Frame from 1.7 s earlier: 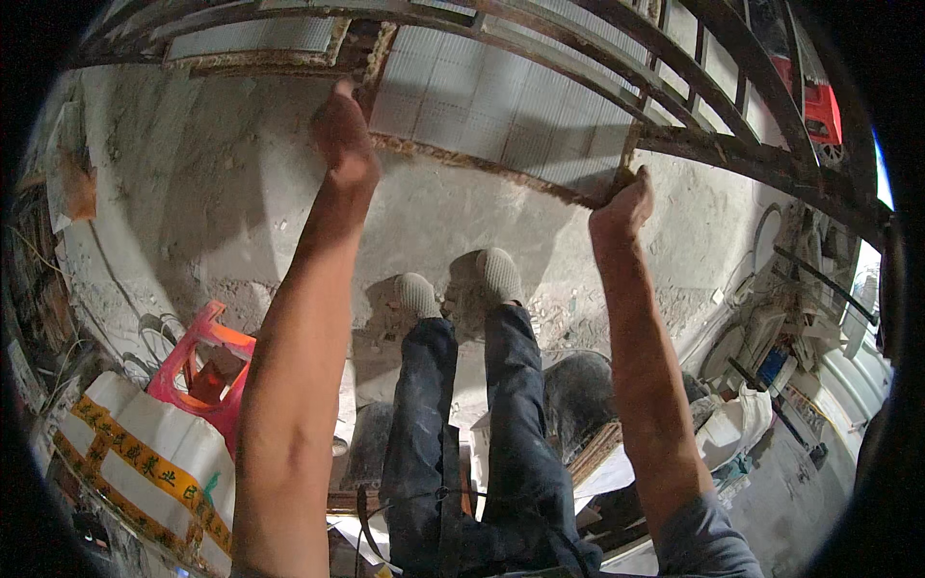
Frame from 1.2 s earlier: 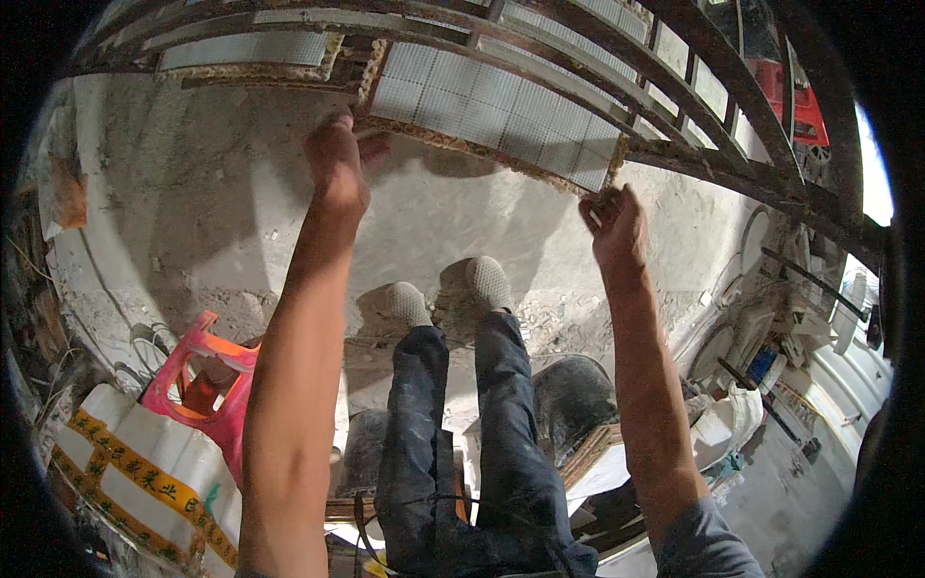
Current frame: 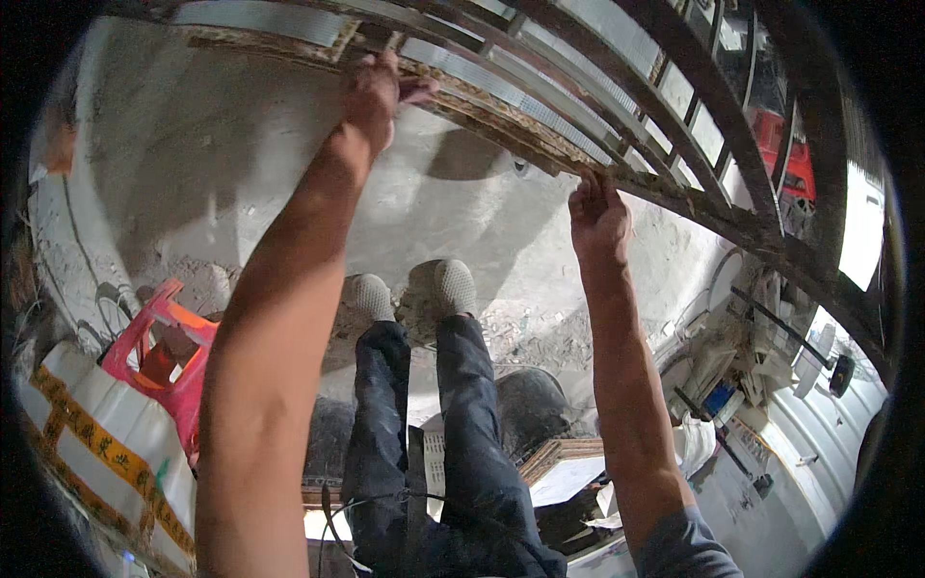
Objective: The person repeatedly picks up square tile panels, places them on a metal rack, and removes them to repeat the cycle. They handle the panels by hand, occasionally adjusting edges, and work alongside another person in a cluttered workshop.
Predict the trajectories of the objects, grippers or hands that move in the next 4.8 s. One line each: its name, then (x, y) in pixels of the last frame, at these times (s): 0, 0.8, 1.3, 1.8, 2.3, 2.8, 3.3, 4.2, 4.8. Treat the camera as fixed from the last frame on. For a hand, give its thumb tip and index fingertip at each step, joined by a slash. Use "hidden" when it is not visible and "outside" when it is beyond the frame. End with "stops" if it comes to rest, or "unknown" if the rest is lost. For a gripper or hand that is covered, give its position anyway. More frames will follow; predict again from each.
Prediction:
square white tile panel on wooden board: hidden (336, 511) (336, 511) (336, 511) (336, 511) (336, 511) (340, 512) (353, 541) (353, 531)
left hand: (386, 49)/(407, 59) (405, 524)/(408, 508) (477, 536)/(477, 524) (453, 548)/(451, 537) (440, 537)/(438, 527) (372, 494)/(381, 476) (369, 489)/(379, 470) (404, 515)/(406, 503) (392, 513)/(393, 504)
right hand: (606, 184)/(594, 174) (583, 304)/(576, 291) (465, 385)/(462, 367) (399, 522)/(394, 501) (338, 520)/(323, 505) (267, 500)/(247, 493) (275, 505)/(260, 498) (349, 541)/(343, 545) (389, 526)/(387, 522)

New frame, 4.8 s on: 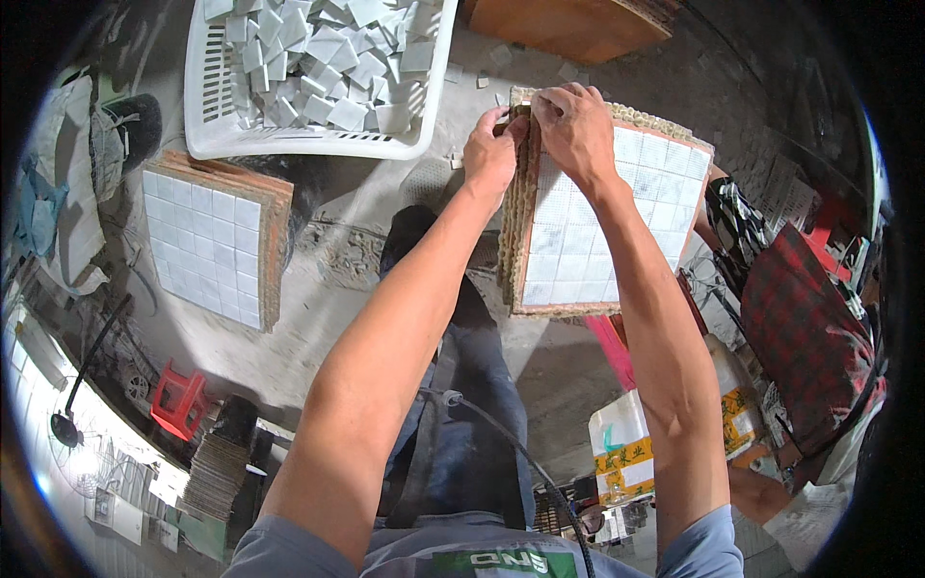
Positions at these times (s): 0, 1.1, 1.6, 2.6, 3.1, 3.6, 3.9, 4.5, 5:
square white tile panel on wooden board: (607, 214) (612, 256) (567, 237) (577, 351) (488, 454) (432, 467) (423, 466) stops
left hand: (518, 119)/(507, 112) (444, 179)/(451, 183) (525, 348)/(519, 336) (439, 358)/(449, 343) (406, 434)/(405, 401) (463, 461)/(451, 435) (478, 456)/(467, 440) (479, 462)/(481, 448) (471, 460)/(472, 447)
right hand: (540, 103)/(542, 99) (488, 241)/(489, 232) (673, 283)/(679, 277) (661, 359)/(629, 358) (453, 477)/(430, 463) (347, 457)/(342, 443) (339, 447)/(334, 436) (338, 445)/(347, 438) (348, 446)/(355, 436)

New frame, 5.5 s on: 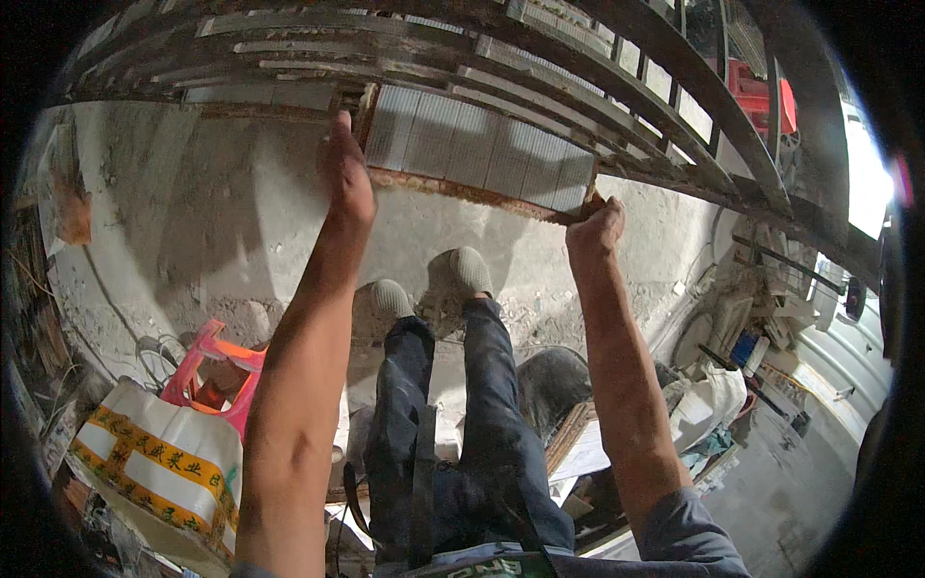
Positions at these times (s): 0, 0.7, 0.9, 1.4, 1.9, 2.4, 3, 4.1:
square white tile panel on wooden board: (481, 142) (480, 123) (488, 124) (478, 117) hidden hidden hidden hidden
left hand: (335, 121)/(337, 116) (363, 125)/(382, 122) (373, 116)/(387, 112) (344, 143)/(371, 144) (411, 491)/(414, 472) (507, 512)/(505, 501) (508, 527)/(506, 518) (532, 530)/(530, 521)
right hand: (618, 199)/(591, 180) (590, 193)/(579, 196) (582, 191)/(576, 191) (600, 218)/(584, 213) (621, 262)/(615, 260) (485, 236)/(489, 249) (536, 353)/(532, 342) (365, 495)/(363, 481)

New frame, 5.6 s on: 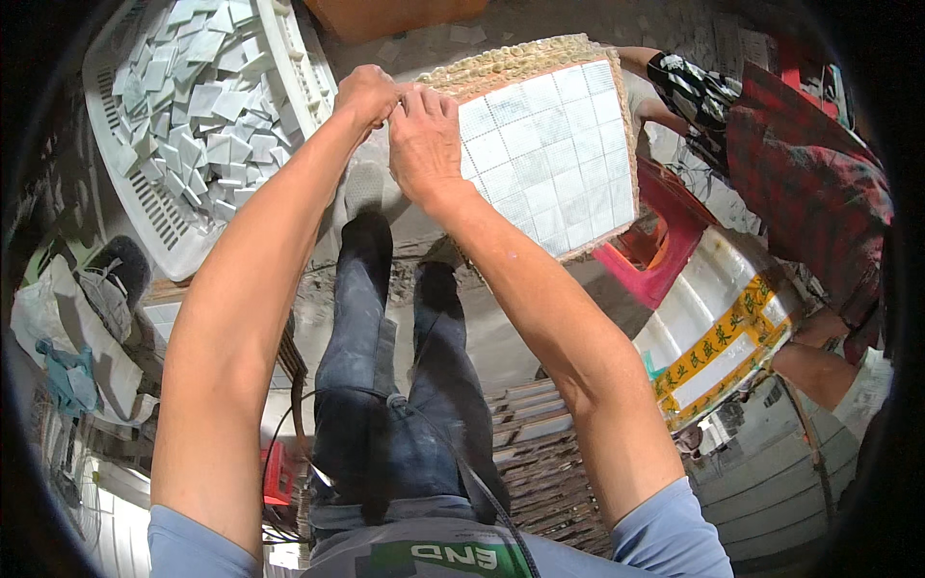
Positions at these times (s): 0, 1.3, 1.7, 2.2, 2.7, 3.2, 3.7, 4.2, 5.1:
square white tile panel on wooden board: (535, 162) (532, 157) (537, 156) (540, 188) (531, 201) (512, 192) (558, 245) (568, 309) (538, 454)
left hand: (414, 87)/(390, 95) (411, 91)/(386, 87) (404, 88)/(388, 84) (430, 77)/(399, 75) (422, 91)/(392, 93) (402, 169)/(401, 194) (419, 180)/(420, 187) (424, 216)/(421, 213) (585, 398)/(558, 382)
right hand: (401, 126)/(400, 116) (403, 136)/(400, 125) (404, 135)/(402, 124) (392, 197)/(390, 188) (386, 239)/(385, 234) (549, 309)/(554, 301) (572, 298)/(535, 295) (556, 349)/(523, 342) (457, 474)/(447, 465)

